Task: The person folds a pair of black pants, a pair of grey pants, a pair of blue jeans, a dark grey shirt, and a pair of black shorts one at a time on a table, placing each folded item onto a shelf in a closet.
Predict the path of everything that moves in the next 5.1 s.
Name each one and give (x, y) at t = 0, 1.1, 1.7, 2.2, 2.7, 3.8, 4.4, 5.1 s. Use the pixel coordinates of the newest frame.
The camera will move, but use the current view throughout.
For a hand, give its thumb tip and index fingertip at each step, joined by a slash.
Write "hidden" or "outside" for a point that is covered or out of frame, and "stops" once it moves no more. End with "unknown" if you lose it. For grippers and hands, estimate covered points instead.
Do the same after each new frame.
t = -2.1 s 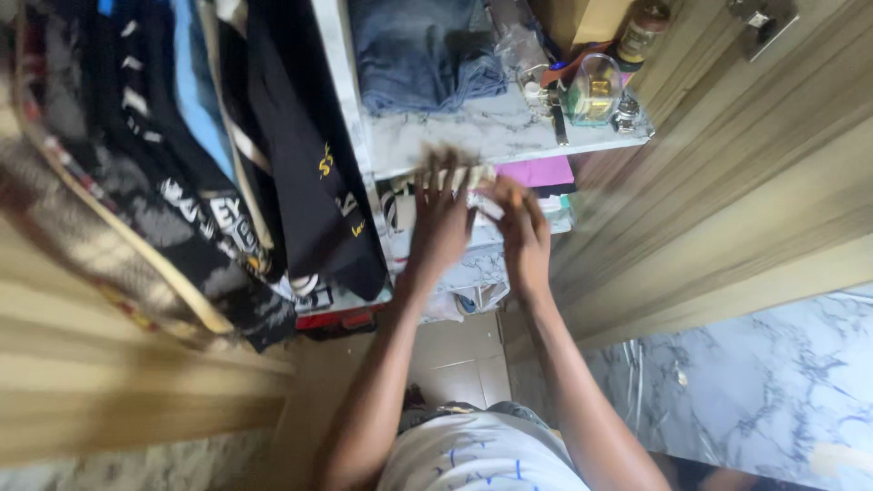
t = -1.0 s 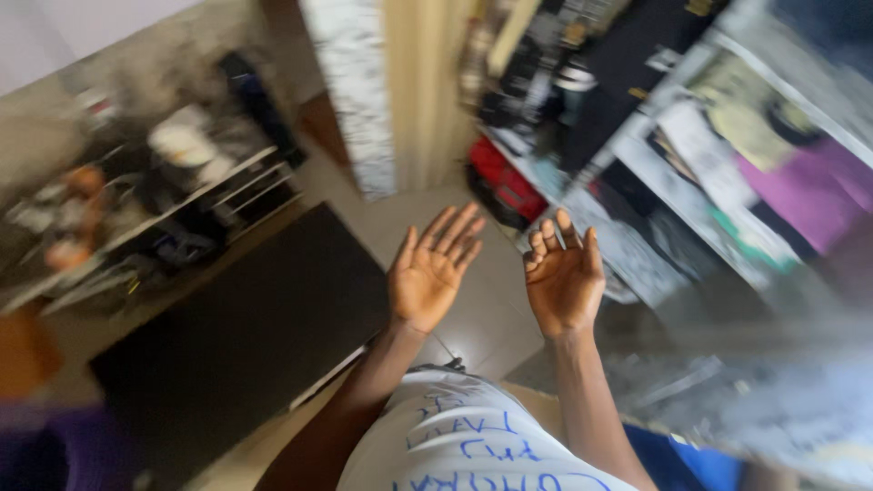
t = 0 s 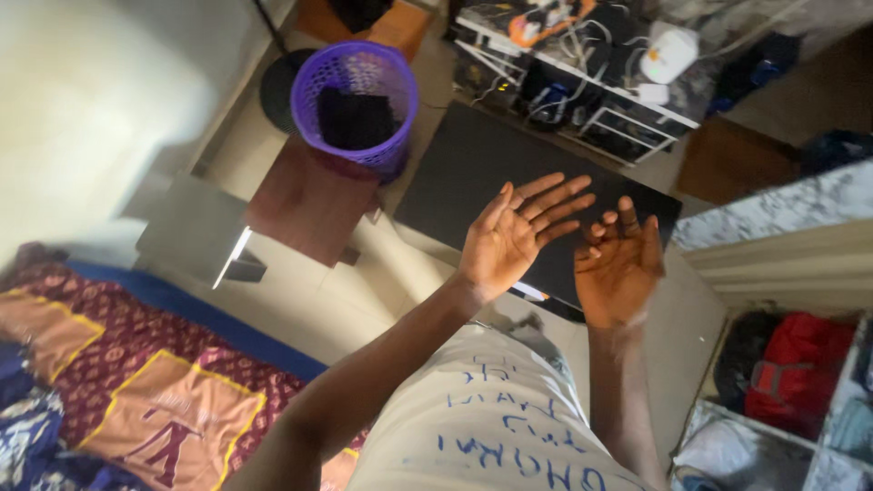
dark grey pants: (360, 120) (360, 120) (360, 120) (376, 117) (415, 108) (590, 236) (560, 215) (527, 204)
left hand: (506, 183)/(564, 177) (395, 118)/(419, 94) (364, 121)/(379, 107) (374, 169)/(386, 161) (384, 159)/(400, 155) (536, 270)/(522, 251) (493, 196)/(497, 178) (454, 196)/(451, 177)
right hand: (656, 221)/(626, 207) (487, 60)/(468, 64) (414, 99)/(408, 101) (358, 110)/(368, 101) (453, 100)/(446, 100) (618, 282)/(627, 286) (626, 314)/(656, 321) (568, 256)/(592, 249)

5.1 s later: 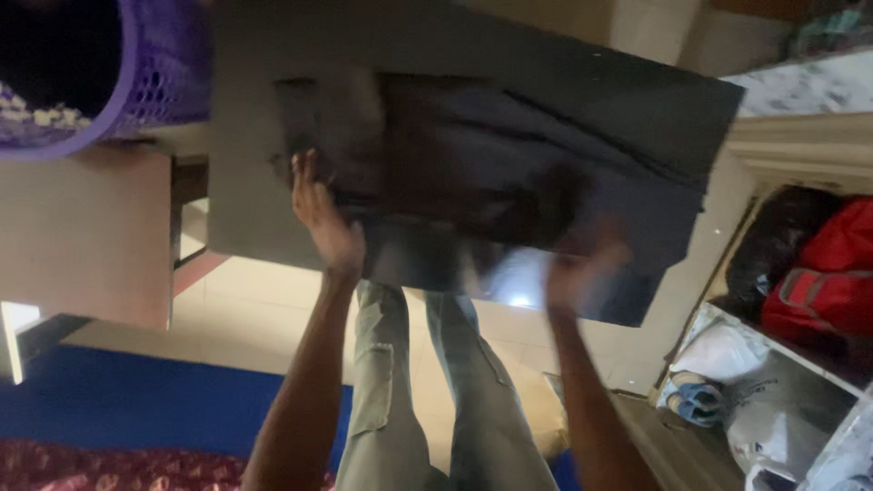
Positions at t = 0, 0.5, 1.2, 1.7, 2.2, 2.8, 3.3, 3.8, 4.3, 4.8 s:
dark grey pants: (484, 164) (476, 156) (489, 148) (503, 147) (534, 155) (583, 172) (574, 163) (566, 165) (605, 169) (500, 139)
left hand: (338, 200)/(321, 164) (333, 164)/(298, 132) (298, 147)/(272, 110) (465, 80)/(445, 54) (658, 251)/(676, 208) (722, 220)/(746, 185) (762, 236)/(760, 200) (663, 208)/(676, 170) (652, 203)/(662, 160) (564, 178)/(556, 172)
right hand: (568, 238)/(611, 222) (357, 147)/(377, 108) (490, 146)/(516, 113) (637, 199)/(686, 192) (744, 193)/(734, 212) (751, 210)/(717, 223) (725, 228)/(725, 211) (766, 204)/(779, 202) (835, 225)/(867, 188) (609, 210)/(627, 176)

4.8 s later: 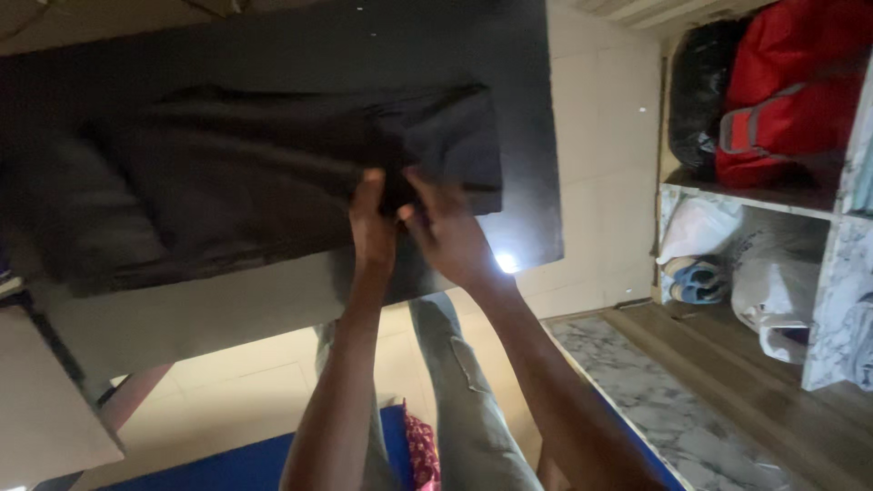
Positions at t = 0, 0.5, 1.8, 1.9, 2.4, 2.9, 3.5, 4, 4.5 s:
dark grey pants: (266, 177) (227, 177) (174, 199) (197, 196) (278, 173) (235, 172) (359, 162) (379, 194) (453, 345)
left hand: (384, 184)/(383, 177) (340, 188)/(308, 163) (146, 234)/(165, 211) (210, 233)/(212, 201) (207, 209)/(165, 204) (215, 214)/(201, 200) (331, 163)/(291, 154) (346, 182)/(321, 157) (384, 292)/(363, 228)
right hand: (405, 214)/(410, 172) (453, 163)/(475, 140) (162, 206)/(190, 188) (212, 193)/(247, 183) (306, 185)/(329, 160) (240, 194)/(258, 164) (431, 146)/(444, 141) (447, 157)/(462, 133) (565, 340)/(528, 316)

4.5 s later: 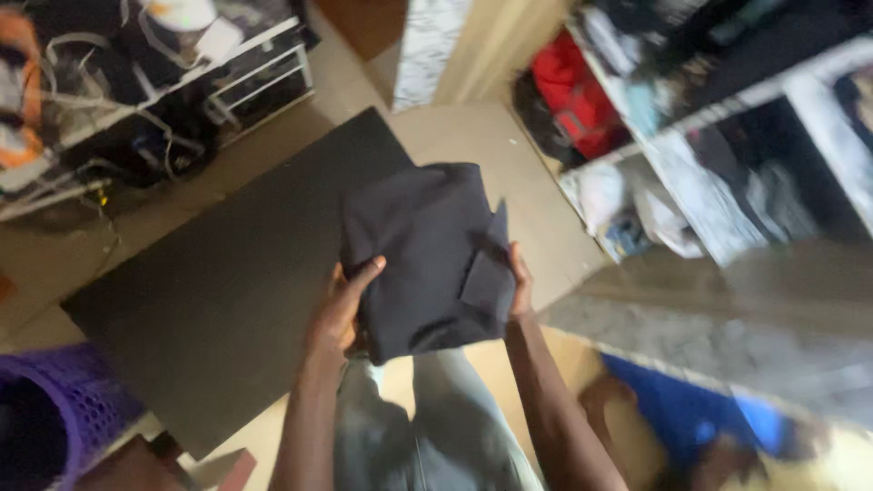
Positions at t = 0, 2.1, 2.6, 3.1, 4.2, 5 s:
dark grey pants: (426, 259) hidden outside outside hidden hidden

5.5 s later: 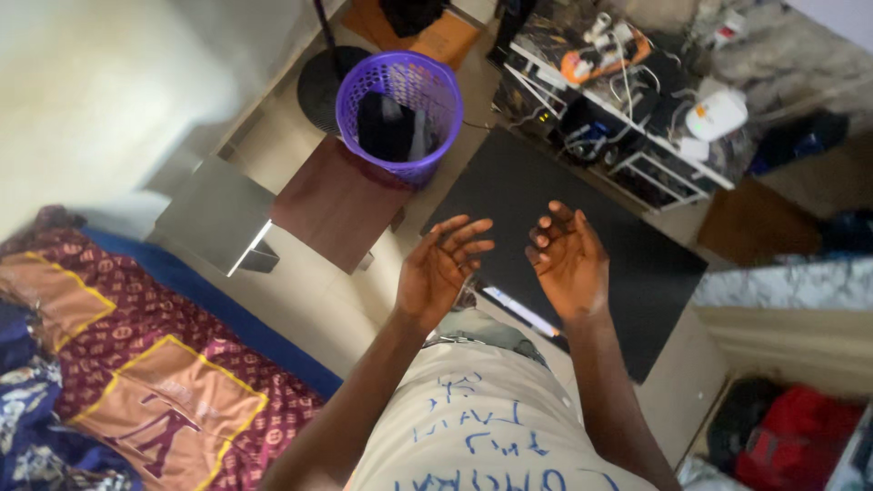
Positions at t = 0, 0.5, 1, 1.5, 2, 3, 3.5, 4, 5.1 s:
black shorts with number print: (385, 128) (385, 128) (385, 128) (385, 128) (410, 133) (575, 222) (571, 218) (623, 220) (565, 264)
left hand: (433, 228)/(465, 220) (458, 189)/(476, 182) (430, 166)/(439, 158) (404, 175)/(411, 170) (398, 178)/(407, 179) (581, 299)/(579, 299) (492, 206)/(473, 213) (549, 201)/(545, 192) (493, 289)/(488, 284)
right hand: (582, 213)/(554, 207) (568, 117)/(548, 116) (475, 146)/(465, 146) (396, 169)/(393, 167) (420, 141)/(420, 138) (648, 317)/(648, 316) (629, 234)/(655, 240) (725, 229)/(718, 219) (595, 356)/(599, 374)

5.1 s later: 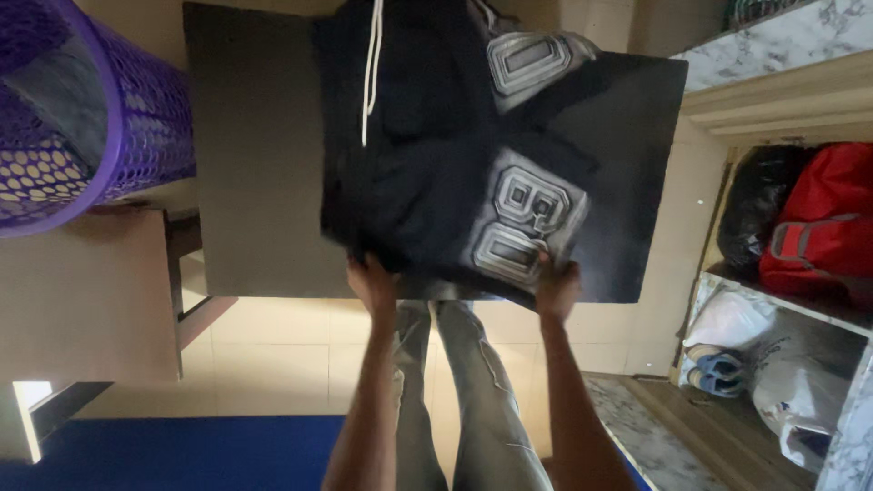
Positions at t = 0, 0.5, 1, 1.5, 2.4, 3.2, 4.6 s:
black shorts with number print: (450, 157) (447, 210) (436, 174) (441, 167) (473, 187) (457, 172) (460, 179)
left hand: (371, 255)/(364, 247) (384, 350)/(384, 342) (317, 236)/(336, 212) (354, 180)/(289, 184) (359, 160)/(330, 154) (345, 169)/(320, 178) (532, 193)/(523, 152)
right hand: (542, 253)/(557, 267) (564, 314)/(587, 319) (641, 183)/(623, 159) (548, 133)/(581, 124) (473, 169)/(497, 140) (573, 123)/(609, 109) (557, 197)/(588, 167)

